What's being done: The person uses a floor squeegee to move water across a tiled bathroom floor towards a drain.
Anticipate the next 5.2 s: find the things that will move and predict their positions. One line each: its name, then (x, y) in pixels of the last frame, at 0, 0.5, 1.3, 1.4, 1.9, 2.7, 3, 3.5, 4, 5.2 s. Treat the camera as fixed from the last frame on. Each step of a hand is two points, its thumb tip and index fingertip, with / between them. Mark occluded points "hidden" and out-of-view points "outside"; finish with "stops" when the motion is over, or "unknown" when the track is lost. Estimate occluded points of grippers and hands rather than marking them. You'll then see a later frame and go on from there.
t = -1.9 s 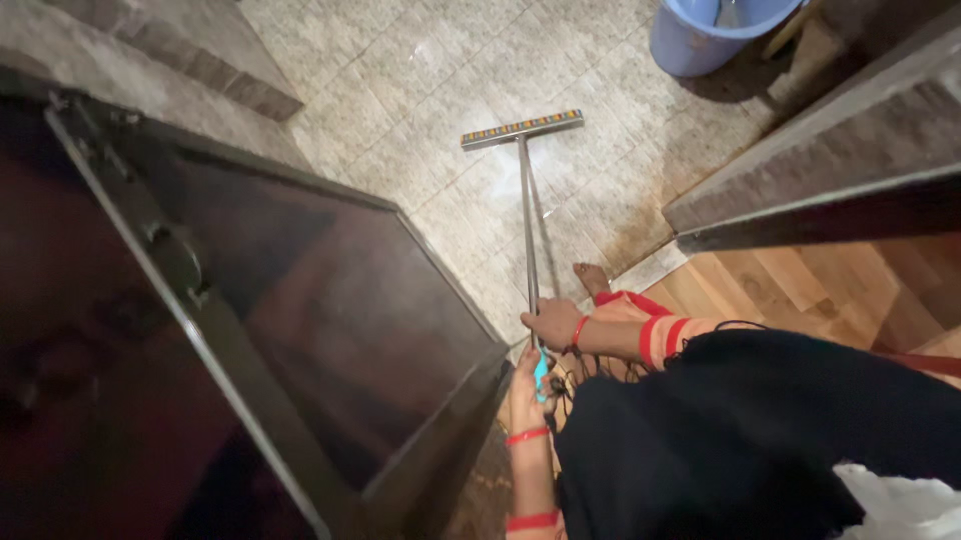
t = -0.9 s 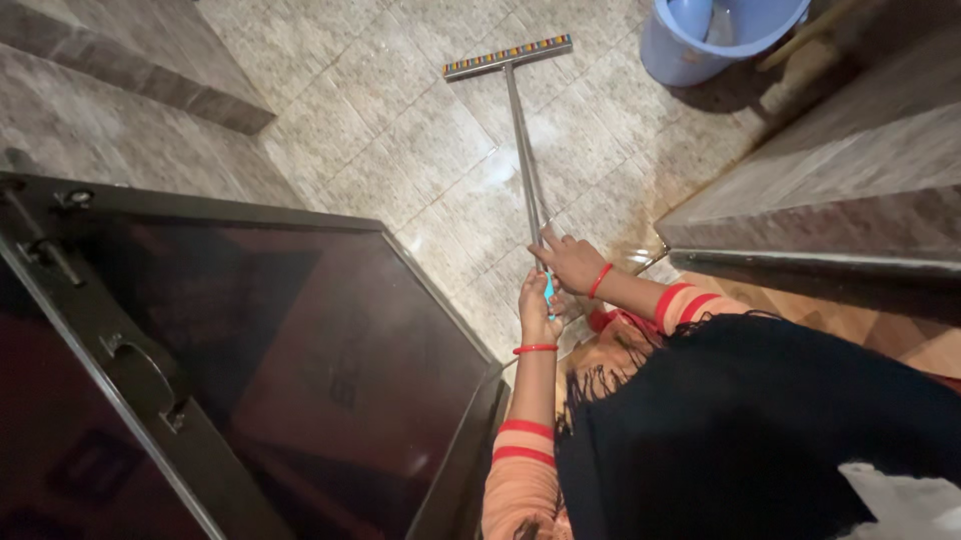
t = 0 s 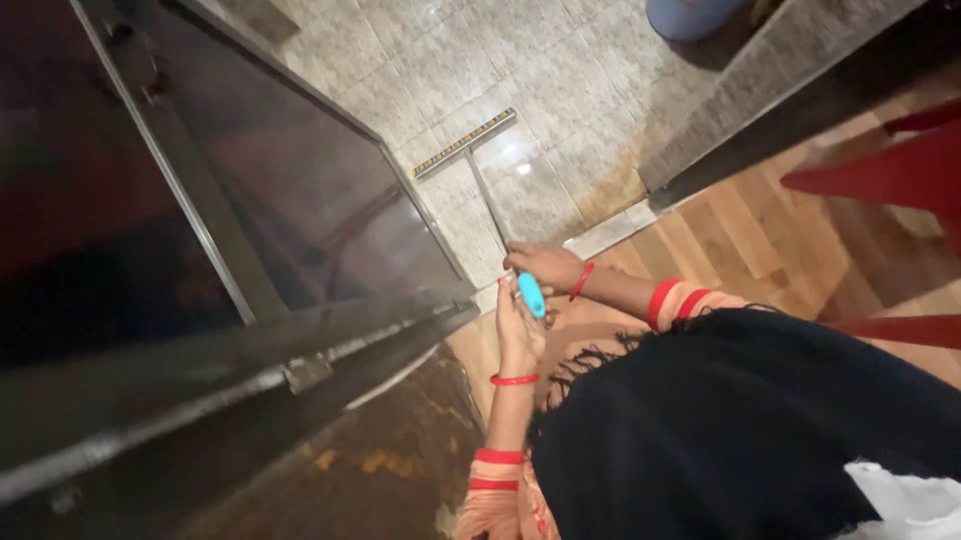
metal floor squeegee with turquoise grip: (485, 195) (538, 307) (527, 237) (510, 209) (478, 162) (581, 229) (552, 183) (516, 143) (573, 229) (542, 205)
left hand: (501, 286)/(524, 285) (588, 375)/(574, 340) (604, 327)/(613, 312) (601, 315)/(597, 304) (557, 273)/(555, 262) (652, 352)/(646, 344) (621, 312)/(617, 302) (586, 260)/(577, 244) (658, 348)/(637, 335) (619, 351)/(614, 332)
right hand: (519, 281)/(508, 266) (611, 421)/(603, 402) (616, 368)/(616, 356) (600, 344)/(600, 330) (558, 296)/(553, 283) (641, 384)/(649, 370) (611, 345)/(613, 335) (569, 279)/(568, 264) (635, 396)/(646, 380) (614, 378)/(611, 364)

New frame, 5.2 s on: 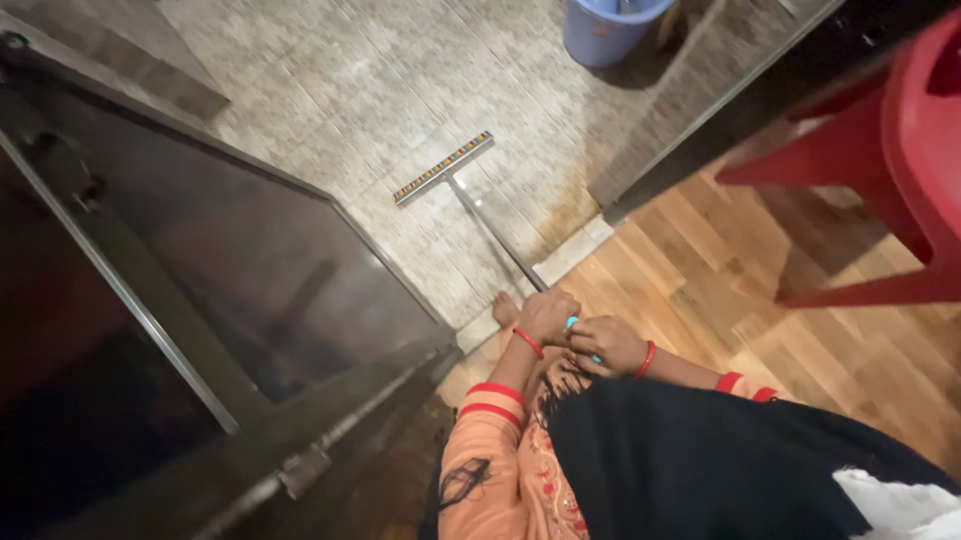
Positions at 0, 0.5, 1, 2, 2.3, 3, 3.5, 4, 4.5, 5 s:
metal floor squeegee with turquoise grip: (480, 216) (500, 257) (434, 159) (526, 204) (515, 157) (513, 244) (489, 228) (465, 193) (509, 293) (519, 279)
left hand: (578, 336)/(570, 319) (611, 357)/(603, 344) (520, 238)/(519, 229) (594, 325)/(580, 294) (568, 281)/(559, 257) (597, 343)/(586, 324) (583, 329)/(572, 312) (548, 277)/(539, 265) (607, 378)/(590, 358) (606, 386)/(600, 363)
right hand: (575, 358)/(569, 347) (598, 402)/(612, 394) (502, 262)/(524, 260) (580, 351)/(586, 341) (554, 296)/(560, 289) (587, 370)/(604, 362) (579, 362)/(590, 353) (537, 312)/(547, 307) (597, 416)/(615, 410) (609, 419)/(621, 415)

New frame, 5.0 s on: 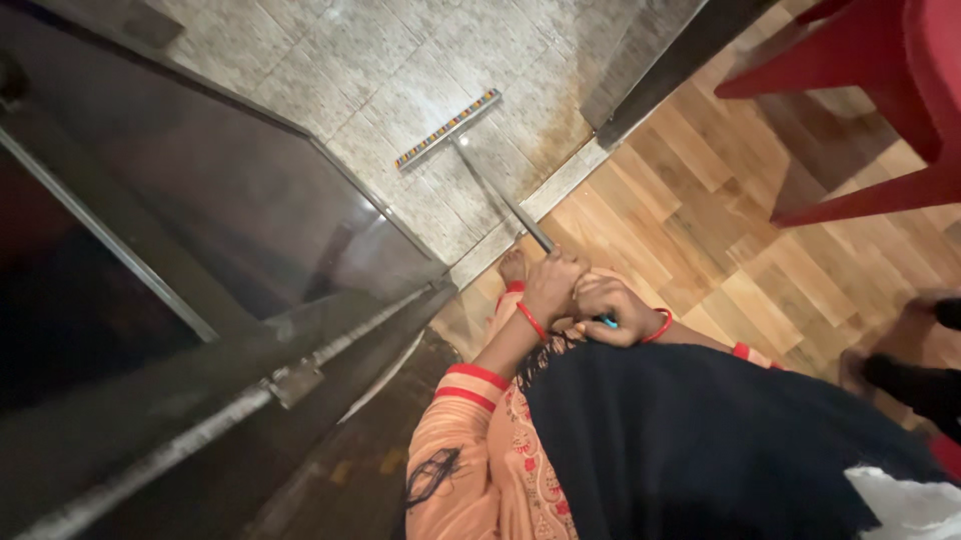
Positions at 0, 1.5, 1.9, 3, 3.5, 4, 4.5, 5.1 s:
metal floor squeegee with turquoise grip: (491, 185) (496, 207) (445, 121) (499, 229) (441, 137) (396, 71) (388, 21) (384, 41)
left hand: (586, 300)/(580, 277) (596, 325)/(596, 292) (527, 227)/(525, 224) (611, 320)/(606, 303) (535, 224)/(536, 214) (455, 160)/(447, 148) (418, 120)/(440, 102) (433, 156)/(436, 157)
right hand: (581, 327)/(595, 323) (591, 353)/(601, 352) (506, 253)/(523, 252) (608, 365)/(624, 358) (524, 260)/(529, 257) (463, 168)/(443, 143) (422, 132)/(428, 120) (421, 127)/(416, 125)

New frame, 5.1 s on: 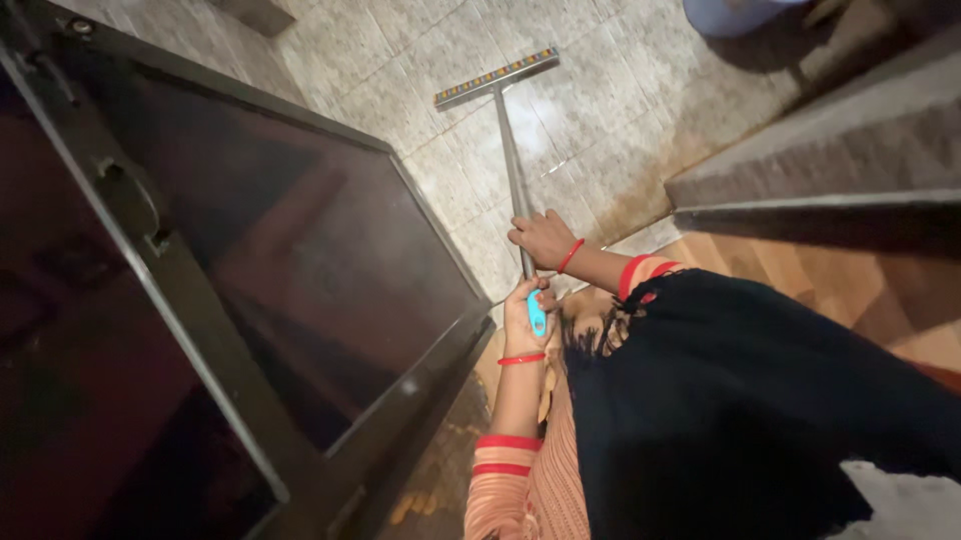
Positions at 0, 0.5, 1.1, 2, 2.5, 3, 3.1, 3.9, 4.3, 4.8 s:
metal floor squeegee with turquoise grip: (509, 153) (539, 252) (556, 173) (524, 257) (502, 206) (499, 173) (505, 195) (527, 289) (550, 188) (578, 179)
left hand: (531, 279)/(533, 279) (511, 380)/(519, 373) (561, 310)/(549, 288) (511, 413)/(516, 406) (525, 361)/(518, 340) (524, 304)/(515, 288) (524, 327)/(520, 309) (523, 418)/(526, 403) (557, 318)/(552, 305) (585, 305)/(574, 288)
right hand: (524, 245)/(520, 240) (524, 362)/(513, 339) (553, 288)/(551, 278) (511, 374)/(508, 366) (519, 335)/(514, 320) (516, 283)/(514, 272) (515, 303)/(514, 294) (528, 410)/(523, 386) (558, 312)/(553, 294) (586, 294)/(573, 277)

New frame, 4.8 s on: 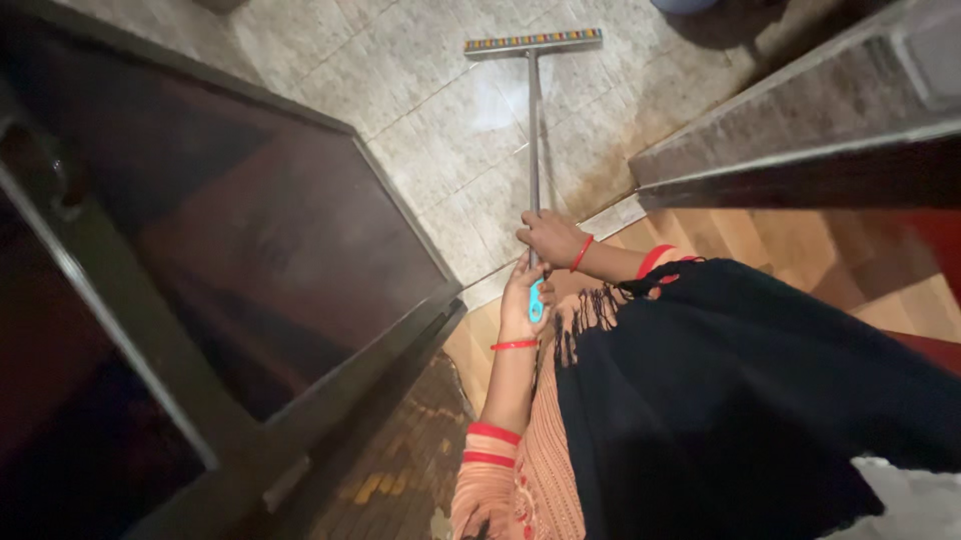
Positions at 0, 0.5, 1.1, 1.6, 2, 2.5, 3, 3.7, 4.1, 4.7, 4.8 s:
metal floor squeegee with turquoise grip: (533, 132) (485, 235) (454, 166) (456, 101) (448, 191) (452, 197) (475, 104) (478, 248) (495, 221) (529, 139) (532, 134)
left hand: (538, 267)/(528, 250) (504, 390)/(504, 373) (488, 301)/(483, 292) (495, 197)/(482, 186) (479, 334)/(475, 312) (488, 338)/(475, 315) (524, 238)/(517, 223) (472, 388)/(481, 376) (498, 363)/(504, 356) (551, 239)/(564, 247) (557, 231)/(574, 235)
right hand: (540, 256)/(527, 238) (504, 363)/(490, 346) (482, 284)/(479, 274) (486, 178)/(476, 168) (486, 305)/(470, 292) (487, 323)/(480, 311) (524, 224)/(514, 217) (483, 362)/(475, 350) (510, 343)/(496, 332) (578, 333)/(575, 312) (570, 307)/(574, 295)

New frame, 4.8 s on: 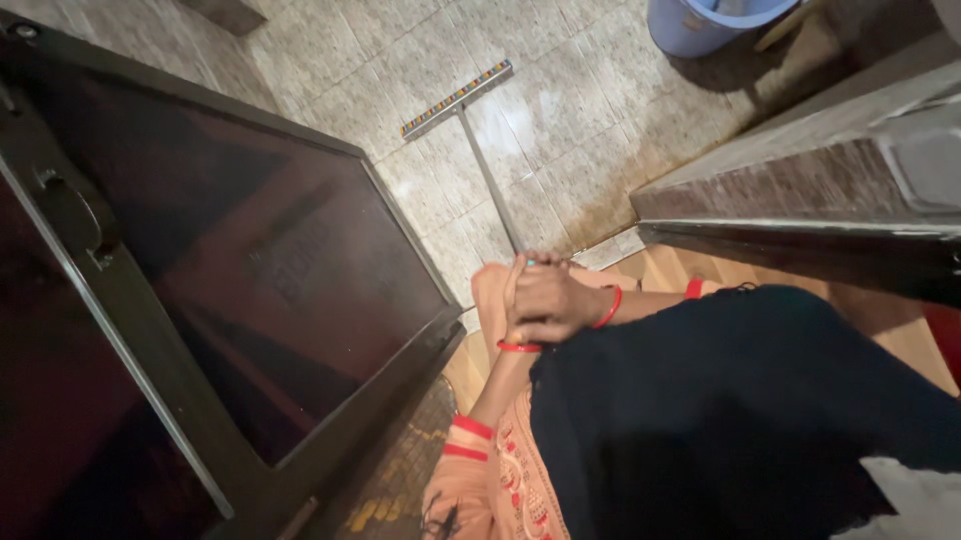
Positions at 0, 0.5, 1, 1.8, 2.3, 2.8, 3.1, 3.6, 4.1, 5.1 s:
metal floor squeegee with turquoise grip: (482, 166) (442, 102) (415, 79) (512, 142) (506, 35) (495, 72) (495, 166) (467, 148) (391, 50) (426, 138)
left hand: (519, 260)/(536, 264) (509, 204)/(530, 194) (496, 185)/(503, 162) (581, 287)/(578, 268) (542, 206)/(542, 187) (548, 230)/(545, 211) (583, 302)/(568, 289) (549, 289)/(541, 279) (468, 186)/(467, 174) (524, 260)/(522, 253)
right hand: (518, 339)/(522, 327) (497, 238)/(505, 233) (468, 222)/(502, 222) (533, 294)/(540, 296) (502, 200)/(506, 191) (508, 230)/(510, 221) (547, 326)/(545, 316) (512, 316)/(511, 304) (419, 198)/(423, 195) (481, 285)/(484, 278)

